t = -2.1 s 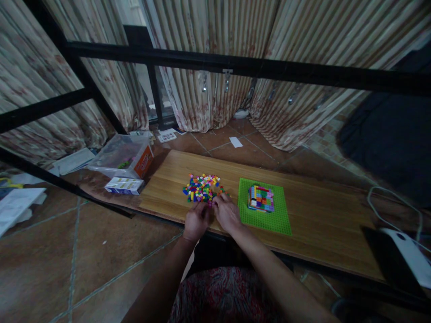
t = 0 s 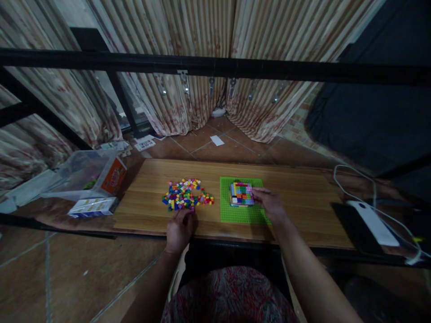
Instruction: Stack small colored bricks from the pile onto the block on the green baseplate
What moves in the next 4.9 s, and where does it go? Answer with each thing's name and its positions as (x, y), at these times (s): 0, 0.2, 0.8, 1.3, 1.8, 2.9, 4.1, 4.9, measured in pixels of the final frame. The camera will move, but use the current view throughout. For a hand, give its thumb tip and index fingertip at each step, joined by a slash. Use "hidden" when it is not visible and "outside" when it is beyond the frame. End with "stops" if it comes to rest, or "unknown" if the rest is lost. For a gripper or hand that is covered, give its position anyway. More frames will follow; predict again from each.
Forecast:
small magenta brick: hidden hidden hidden (192, 210) (192, 211) (216, 211) (240, 190) (241, 187)
right hand: (251, 190)/(252, 190) (251, 190)/(253, 190) (251, 190)/(253, 191) (233, 200)/(233, 200) (195, 214)/(190, 212) (219, 213)/(214, 214) (243, 192)/(238, 193) (242, 186)/(249, 182)

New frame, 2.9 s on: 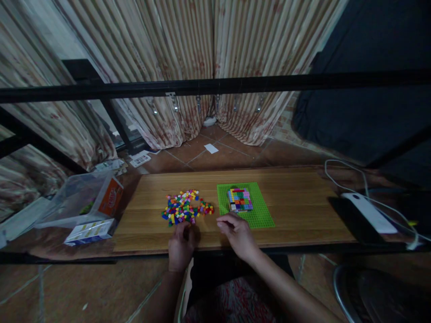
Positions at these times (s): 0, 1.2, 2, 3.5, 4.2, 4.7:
small magenta brick: (217, 221) (238, 196) (239, 193) hidden hidden hidden
small light pink brick: hidden hidden hidden (192, 215) (245, 196) (240, 197)
right hand: (219, 223)/(215, 224) (241, 197)/(237, 199) (240, 192)/(246, 187) (191, 212)/(190, 212) (247, 199)/(245, 197) (242, 198)/(240, 198)

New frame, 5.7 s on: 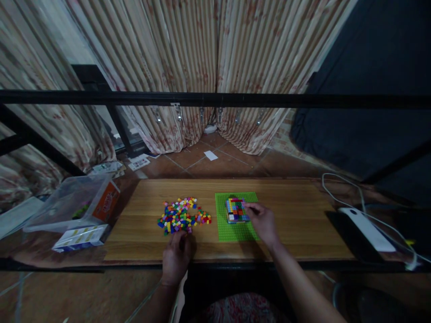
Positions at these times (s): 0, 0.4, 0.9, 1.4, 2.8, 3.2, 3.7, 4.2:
right hand: (246, 207)/(243, 207) (244, 208)/(239, 206) (241, 206)/(238, 209) (242, 206)/(238, 207) (241, 204)/(242, 204) (215, 227)/(212, 226) (192, 232)/(189, 233) (191, 232)/(187, 232)

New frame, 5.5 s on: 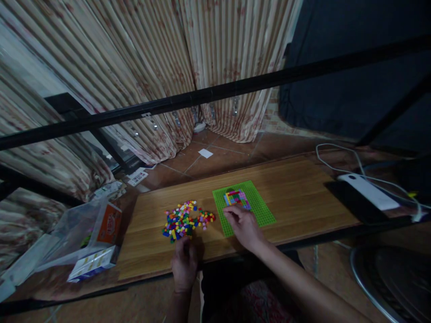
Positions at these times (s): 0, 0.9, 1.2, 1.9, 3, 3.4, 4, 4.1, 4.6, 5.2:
small purple brick: (224, 212) (240, 196) (238, 196) (239, 195) hidden hidden hidden hidden hidden hidden
left hand: (190, 246)/(190, 239) (191, 246)/(190, 240) (191, 246)/(191, 240) (191, 247)/(192, 240) (189, 250)/(191, 242) (189, 252)/(193, 244) (193, 255)/(196, 247) (193, 256)/(197, 247) (193, 255)/(196, 247) (194, 247)/(199, 250)
right hand: (227, 214)/(221, 213) (241, 198)/(238, 198) (241, 198)/(238, 198) (241, 196)/(240, 197) (220, 222)/(218, 221) (202, 231)/(199, 231) (195, 220)/(192, 223) (188, 222)/(185, 222) (192, 221)/(189, 223) (195, 246)/(196, 247)

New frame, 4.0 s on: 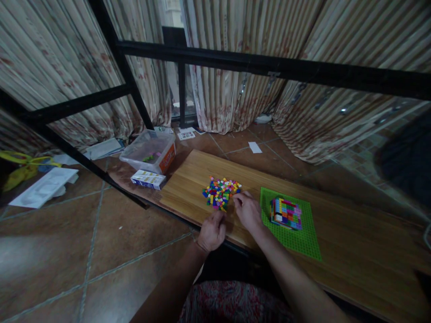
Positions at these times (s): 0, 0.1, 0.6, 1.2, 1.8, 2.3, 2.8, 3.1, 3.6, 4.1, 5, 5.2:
left hand: (222, 224)/(227, 220) (221, 225)/(228, 221) (222, 224)/(228, 220) (230, 220)/(231, 225) (230, 217)/(229, 220) (224, 216)/(223, 216) (229, 215)/(226, 213) (229, 217)/(232, 215) (205, 211)/(209, 207) (215, 208)/(216, 209) (226, 218)/(227, 221) (228, 218)/(228, 224)
right hand: (236, 199)/(231, 199) (229, 195)/(226, 194) (234, 198)/(229, 197) (232, 220)/(229, 221) (240, 212)/(234, 212) (214, 196)/(212, 192) (227, 199)/(223, 198) (241, 207)/(235, 205) (224, 213)/(219, 212) (221, 212)/(217, 210) (228, 215)/(225, 217) (231, 216)/(228, 219)

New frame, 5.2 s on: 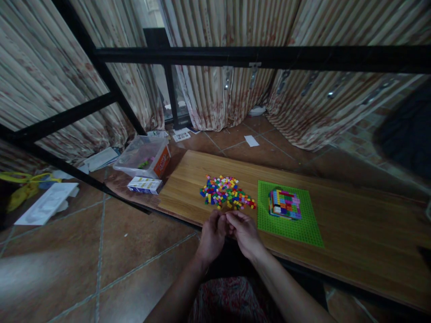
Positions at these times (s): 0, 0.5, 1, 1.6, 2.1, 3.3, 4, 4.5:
left hand: (226, 216)/(227, 222) (216, 211)/(218, 212) (215, 211)/(217, 207) (214, 211)/(217, 207) (214, 211)/(217, 208) (217, 209)/(219, 216) (220, 211)/(217, 214) (219, 211)/(219, 211)
right hand: (228, 214)/(226, 217) (227, 212)/(222, 212) (221, 195)/(221, 196) (224, 192)/(223, 195) (221, 194)/(220, 195) (218, 212)/(215, 215) (231, 204)/(228, 205) (237, 199)/(233, 198)

